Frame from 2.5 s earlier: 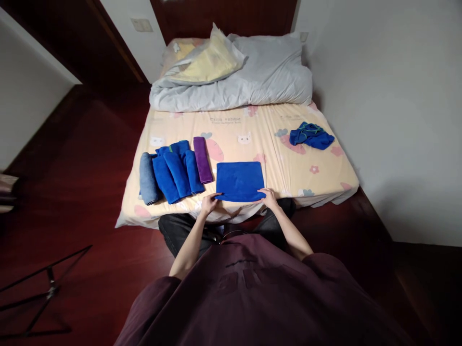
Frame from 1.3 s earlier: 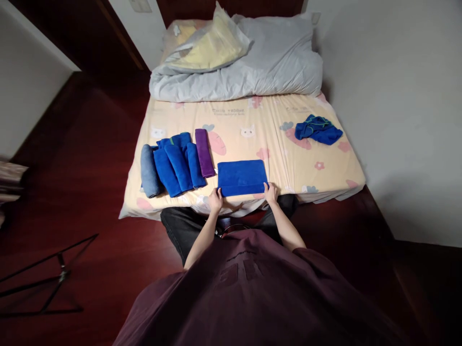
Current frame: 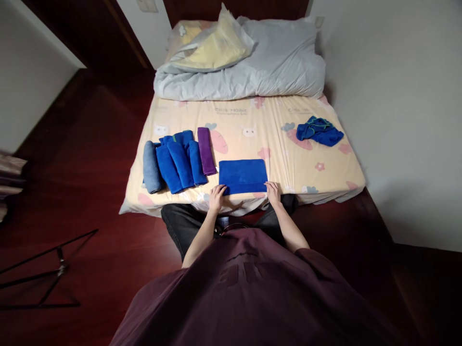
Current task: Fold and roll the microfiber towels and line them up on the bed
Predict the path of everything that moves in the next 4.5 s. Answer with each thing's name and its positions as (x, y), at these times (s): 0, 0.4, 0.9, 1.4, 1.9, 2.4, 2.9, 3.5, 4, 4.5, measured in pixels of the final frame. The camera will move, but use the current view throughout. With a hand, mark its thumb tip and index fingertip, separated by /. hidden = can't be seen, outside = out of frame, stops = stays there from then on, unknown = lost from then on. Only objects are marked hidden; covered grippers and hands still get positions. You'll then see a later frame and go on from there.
left hand: (221, 194)/(228, 187) (221, 193)/(226, 186) (223, 195)/(222, 184) (220, 189)/(222, 185) (221, 184)/(220, 184) (217, 183)/(218, 185) (218, 183)/(219, 185) (219, 185)/(218, 182) (225, 190)/(227, 182) (221, 185)/(225, 178)

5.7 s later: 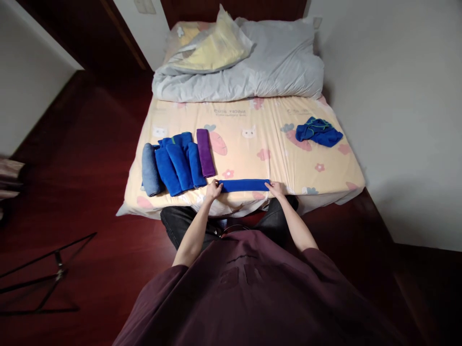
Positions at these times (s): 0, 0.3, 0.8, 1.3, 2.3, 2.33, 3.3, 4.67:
blue microfiber towel: (244, 185) (244, 185) (244, 184) (242, 184) (223, 163) (222, 162) (205, 166) (205, 163)
left hand: (222, 183)/(220, 183) (222, 184)/(219, 180) (240, 192)/(237, 179) (240, 192)/(238, 192) (224, 160)/(223, 154) (222, 160)/(221, 154) (204, 162)/(201, 159) (239, 185)/(241, 184)
right hand: (264, 182)/(271, 189) (265, 180)/(267, 178) (249, 184)/(249, 177) (251, 183)/(251, 178) unknown

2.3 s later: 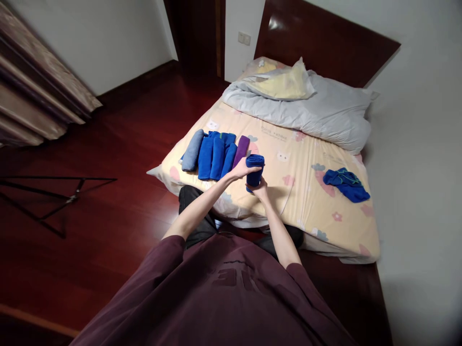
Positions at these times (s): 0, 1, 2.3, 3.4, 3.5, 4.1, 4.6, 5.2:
blue microfiber towel: (254, 171) (237, 167) stops
blue towel with green trim: (344, 182) (344, 182) (344, 182) hidden hidden (285, 200) (277, 205) (273, 209)
left hand: (262, 169)/(262, 164) (245, 165)/(242, 161) (258, 197)/(260, 198) (261, 199)/(262, 200) (261, 199)/(261, 200) (259, 206)/(258, 207) (253, 221)/(255, 216) (256, 219)/(263, 218)
right hand: (244, 182)/(252, 173) (229, 173)/(236, 167) (268, 197)/(272, 191) unknown

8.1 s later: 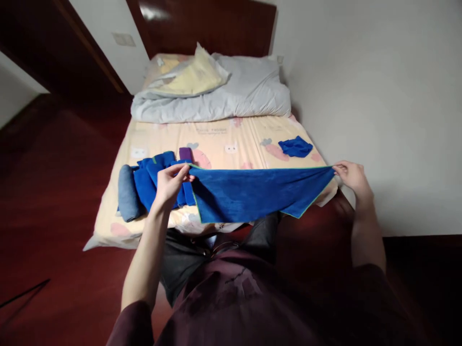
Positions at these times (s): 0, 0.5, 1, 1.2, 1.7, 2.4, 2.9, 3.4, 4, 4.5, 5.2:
blue towel with green trim: (256, 192) (253, 146) (252, 173) (250, 174) stops
left hand: (191, 165)/(190, 167) (180, 128)/(182, 132) (210, 194)/(213, 196) (212, 201)/(215, 201) (206, 211)/(212, 213) (237, 190)/(236, 182) (237, 191)/(235, 182) (259, 187)/(256, 179) (229, 190)/(223, 183) (277, 183)/(276, 176) (233, 182)/(230, 177)
right hand: (333, 169)/(330, 168) (333, 137)/(327, 136) (297, 184)/(293, 185) (295, 191)/(291, 191) unknown

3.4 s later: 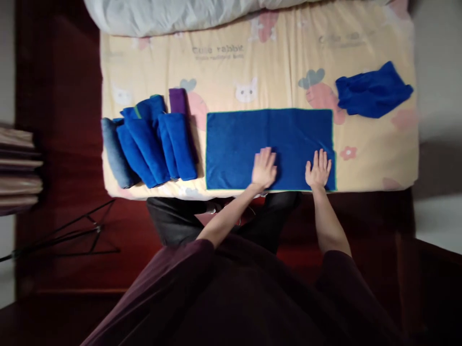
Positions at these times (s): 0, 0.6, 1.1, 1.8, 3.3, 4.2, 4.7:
left hand: (274, 167)/(274, 154) (233, 165)/(227, 153) (305, 164)/(307, 152) (240, 154)/(238, 144) (259, 157)/(260, 145) (222, 126)/(220, 115) (221, 129)/(217, 115)
right hand: (309, 164)/(315, 151) (309, 164)/(315, 151) (309, 164)/(315, 151) (308, 164)/(314, 151) (307, 137)/(314, 124) (287, 131)/(290, 118) (312, 127)/(316, 116)

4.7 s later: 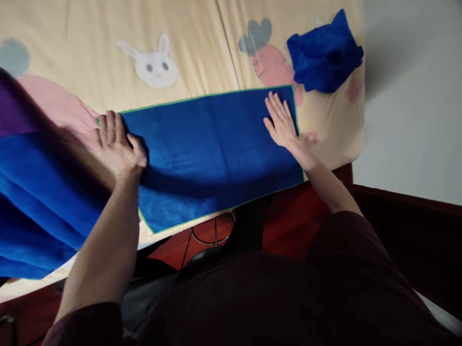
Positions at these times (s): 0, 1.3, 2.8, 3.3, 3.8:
blue towel with green trim: (217, 154) (217, 154) (223, 155) (223, 161) (270, 207)
left hand: (136, 140)/(114, 115) (172, 239)/(161, 222) (209, 105)/(212, 94) (206, 84)/(207, 79) unknown
right hand: (269, 113)/(270, 96) (259, 227)/(259, 217) unknown

